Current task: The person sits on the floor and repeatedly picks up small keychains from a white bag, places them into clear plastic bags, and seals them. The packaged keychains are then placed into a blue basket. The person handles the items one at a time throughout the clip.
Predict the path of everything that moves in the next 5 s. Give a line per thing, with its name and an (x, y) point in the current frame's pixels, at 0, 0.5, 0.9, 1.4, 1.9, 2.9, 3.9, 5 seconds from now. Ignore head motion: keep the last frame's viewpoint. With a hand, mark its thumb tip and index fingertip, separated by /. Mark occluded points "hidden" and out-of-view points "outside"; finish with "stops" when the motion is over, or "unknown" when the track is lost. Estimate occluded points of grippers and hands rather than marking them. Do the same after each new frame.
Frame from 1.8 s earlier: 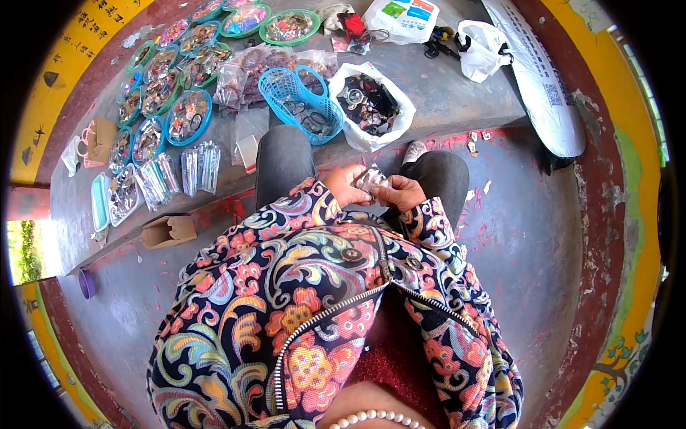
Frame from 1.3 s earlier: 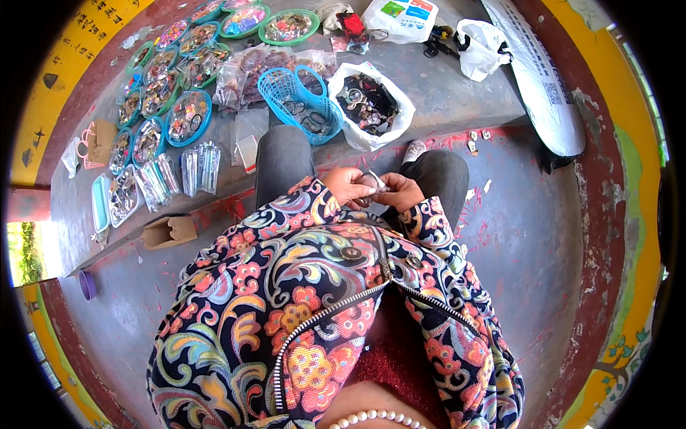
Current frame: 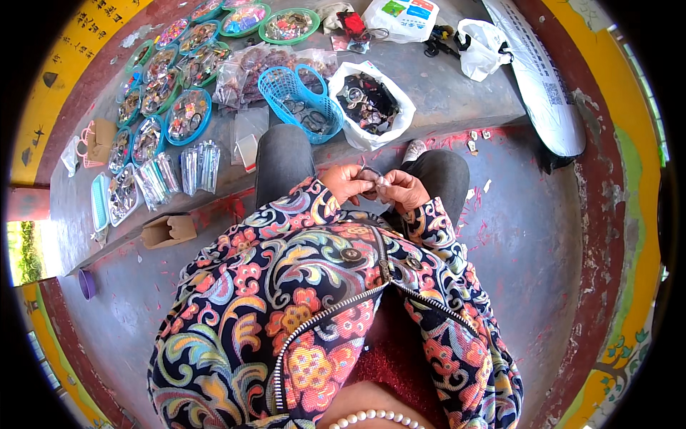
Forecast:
left hand: (372, 183)/(377, 182) (372, 184)/(371, 182) (369, 186)/(373, 180) (368, 184)/(371, 180) (368, 193)/(372, 187) (367, 180)/(369, 171) (369, 192)/(371, 186) (366, 183)/(365, 184)

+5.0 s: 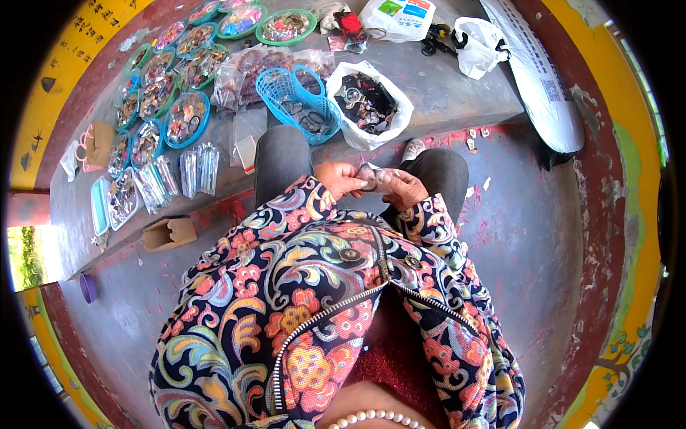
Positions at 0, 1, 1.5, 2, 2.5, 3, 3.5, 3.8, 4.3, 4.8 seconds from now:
small clear bag with dark ring trinket: (370, 177) (367, 180) (379, 170) (376, 171) (381, 164) (383, 165) (344, 147) (305, 87) (309, 127) hidden
left hand: (365, 183)/(364, 184) (362, 171)/(360, 178) (370, 174)/(372, 176) (364, 182)/(368, 179) (368, 182)/(374, 174) (370, 175)/(374, 170) (335, 150)/(339, 147) (293, 97)/(295, 95) (296, 127)/(300, 124) (237, 87)/(237, 85)
right hand: (387, 175)/(381, 176) (376, 183)/(375, 187) (388, 173)/(386, 168) (390, 172)/(387, 170) (399, 162)/(389, 164) (400, 162)/(388, 166) (415, 168)/(413, 158) (425, 176)/(423, 165) (409, 185)/(404, 174) (412, 177)/(408, 168)

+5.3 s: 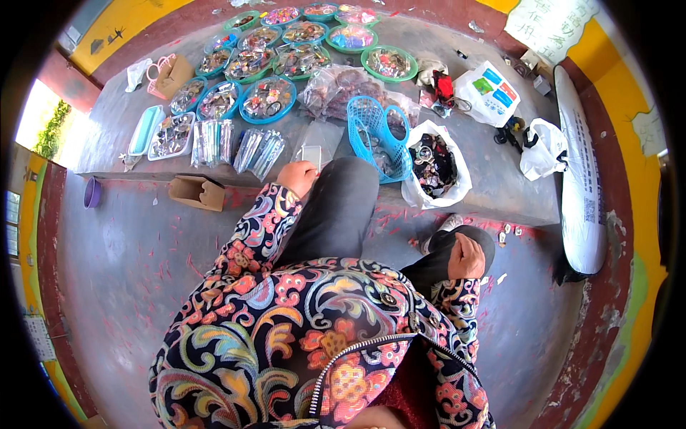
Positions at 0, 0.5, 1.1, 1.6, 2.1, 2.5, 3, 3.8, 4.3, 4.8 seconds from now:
stack of red-edged zip bags: (311, 158) (311, 158) (311, 158) (311, 158) (311, 158) (311, 158) (304, 168) (303, 125) (407, 210) (403, 221)
left hand: (315, 169)/(314, 170) (386, 165)/(363, 165) (348, 172)/(346, 173) (352, 171)/(349, 163) (261, 141)/(262, 146) (304, 182)/(293, 186) (308, 180)/(298, 181) (306, 139)/(307, 130) (402, 224)/(409, 211) (398, 236)/(404, 224)
right hand: (459, 241)/(459, 234) (421, 234)/(420, 232) (412, 243)/(411, 241) (411, 243)/(410, 240) (478, 250)/(482, 241) (479, 252)/(482, 244) (476, 255)/(478, 247) (474, 246)/(477, 240) (431, 214)/(424, 210) (420, 217)/(418, 223)

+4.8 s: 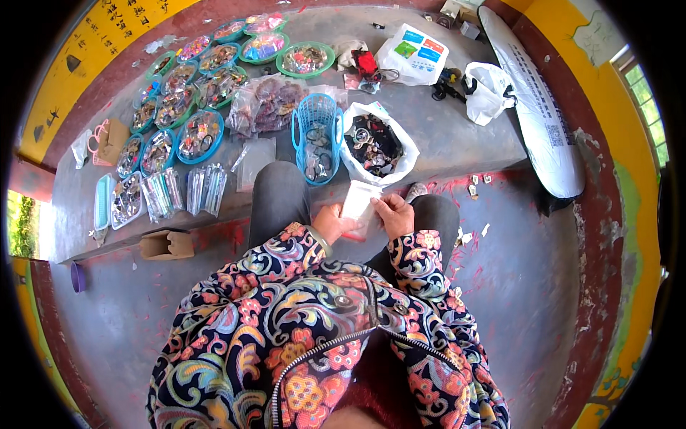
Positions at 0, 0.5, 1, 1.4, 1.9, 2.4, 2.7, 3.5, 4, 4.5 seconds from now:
stack of red-edged zip bags: (359, 209) (355, 209) (357, 213) (358, 217) (357, 216) (322, 194) (286, 180) (258, 171) stops
small clear zip bag: hidden hidden hidden hidden (378, 210) (381, 206) (380, 206) (378, 203) (372, 196) (371, 190)
left hand: (360, 225)/(363, 211) (359, 221)/(361, 205) (360, 231)/(364, 210) (361, 238)/(368, 214) (356, 236)/(364, 212) (323, 216)/(335, 192) (293, 196)/(298, 175) (260, 176)/(257, 172) (270, 151)/(274, 148) (332, 195)/(337, 201)
right hand: (376, 199)/(376, 205) (376, 204)/(381, 202) (373, 211)/(374, 205) (380, 205)/(380, 202) (392, 196)/(386, 197) (413, 191)/(404, 198) (411, 190)/(401, 197) (400, 194)/(394, 202) (397, 189)/(389, 196) (399, 190)/(388, 192)

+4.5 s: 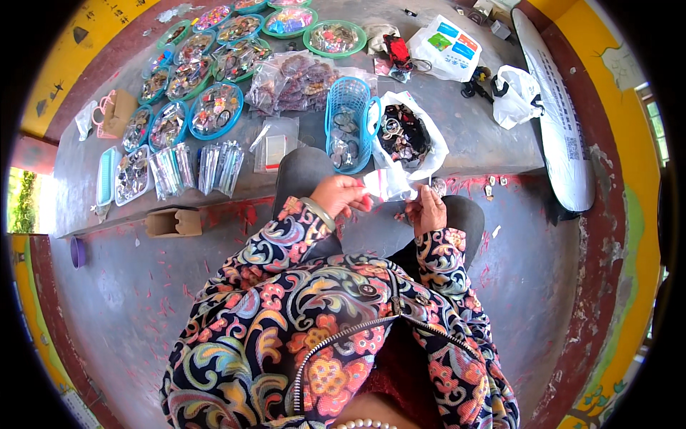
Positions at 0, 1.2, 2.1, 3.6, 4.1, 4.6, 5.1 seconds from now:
small clear zip bag: (399, 184) (402, 196) (397, 201) (384, 199) (378, 199) (387, 205) (385, 202)
left hand: (362, 188)/(365, 193) (260, 166)/(258, 169) (384, 206)/(388, 203) (382, 211)/(385, 204) (374, 198)/(376, 200) (376, 208)/(383, 200) (377, 206)/(382, 206)
right hand: (427, 188)/(415, 188) (423, 189)/(413, 192) (411, 196)/(400, 203) (390, 212)/(397, 211) (388, 214)/(391, 211) (395, 207)/(393, 208) (395, 207)/(391, 210)

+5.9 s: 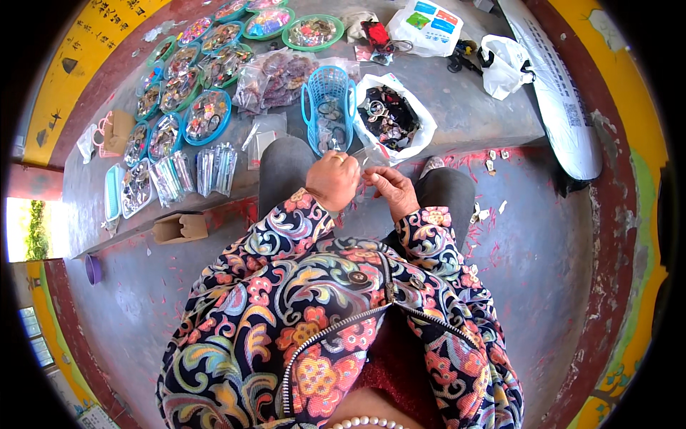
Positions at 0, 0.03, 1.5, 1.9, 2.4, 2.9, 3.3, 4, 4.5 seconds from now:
small clear zip bag: (371, 160) (371, 160) (370, 167) (365, 172) (369, 173) (371, 172) (369, 176) (373, 178) (377, 168)
left hand: (358, 170)/(352, 172) (359, 171)/(354, 172) (361, 181)/(362, 170) (358, 182)/(356, 179) (356, 174)/(359, 175) (351, 166)/(361, 169) (355, 170)/(366, 171) (355, 169)/(368, 173) (346, 160)/(362, 162)
right hand: (376, 176)/(370, 172) (374, 175)/(368, 171) (370, 181)/(370, 178) (373, 179)/(372, 173) (385, 170)/(379, 168) (385, 170)/(379, 168) (386, 167)/(377, 169) (387, 168)/(379, 173) (379, 174)/(377, 178)

